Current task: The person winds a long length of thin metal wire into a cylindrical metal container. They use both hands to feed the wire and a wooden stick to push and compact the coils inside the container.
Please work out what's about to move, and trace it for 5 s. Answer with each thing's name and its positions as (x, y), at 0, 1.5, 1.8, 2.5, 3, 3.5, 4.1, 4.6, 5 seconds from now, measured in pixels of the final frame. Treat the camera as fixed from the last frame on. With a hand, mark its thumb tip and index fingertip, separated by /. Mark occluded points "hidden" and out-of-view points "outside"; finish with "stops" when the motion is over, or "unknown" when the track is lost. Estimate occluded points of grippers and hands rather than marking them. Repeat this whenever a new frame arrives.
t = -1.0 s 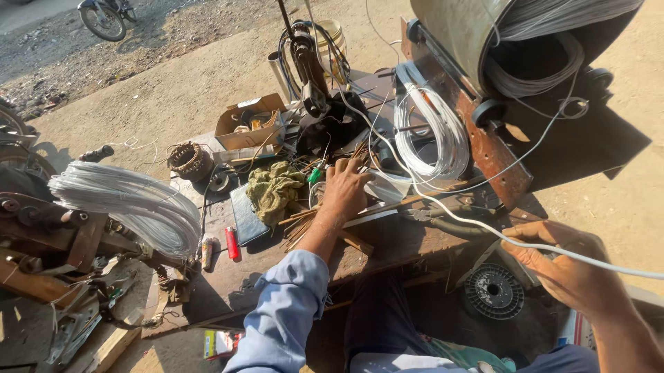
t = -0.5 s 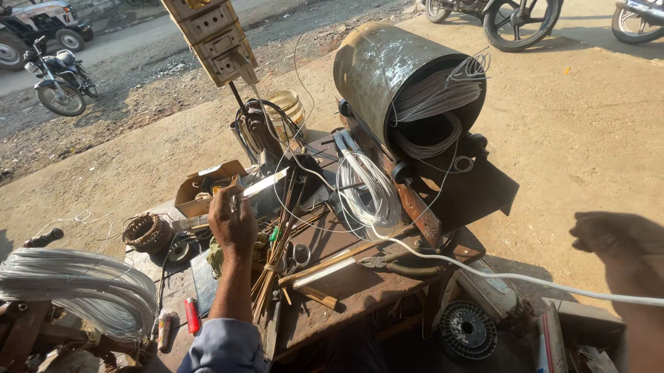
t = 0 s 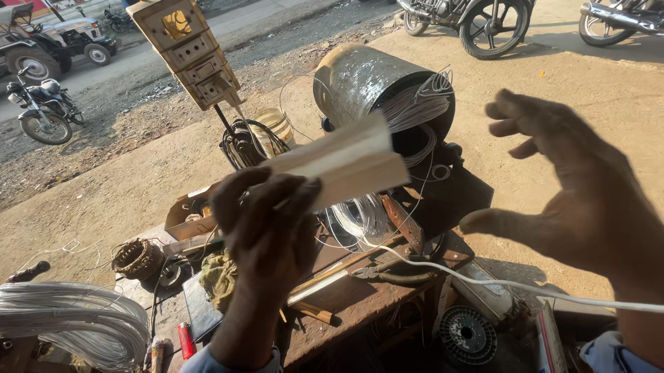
folded white insulation paper: (330, 166) (446, 131) hidden hidden hidden hidden hidden hidden hidden
folded white insulation paper: (317, 287) (317, 287) (317, 287) (317, 287) (322, 288) (329, 269) (421, 310) (435, 343) (503, 201)
left hand: (310, 197)/(310, 191) (358, 250)/(352, 242) (353, 263)/(348, 253) (337, 272)/(331, 262) (322, 293)/(312, 279) (325, 277)/(324, 271) (396, 325)/(390, 288) (409, 333)/(408, 315) (371, 182)/(339, 139)
right hand: (479, 225)/(509, 115) (478, 155)/(456, 137) (445, 137)/(430, 121) (433, 130)/(439, 143) (468, 183)/(465, 177) (436, 297)/(440, 274) (428, 338)/(425, 314) (466, 349)/(449, 337) (512, 198)/(505, 189)

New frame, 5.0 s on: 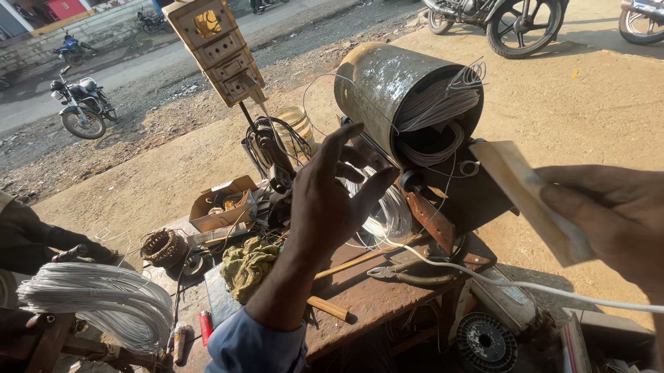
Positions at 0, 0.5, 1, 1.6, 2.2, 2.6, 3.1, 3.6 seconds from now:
folded white insulation paper: (530, 202) (448, 170) (448, 168) (436, 170) (426, 175) (419, 159) hidden hidden
left hand: (391, 179)/(361, 135) (407, 171)/(362, 100) (406, 169)/(365, 99) (406, 172)/(366, 105) (406, 199)/(406, 149) (378, 215)/(373, 175) (372, 222)/(374, 198) (299, 193)/(298, 184)
right hand: (540, 200)/(533, 191) (451, 158)/(440, 153) (451, 155)/(443, 149) (442, 158)/(432, 150) (432, 148)/(427, 147) (441, 168)/(435, 161) (420, 146)/(419, 144) (503, 202)/(510, 195)

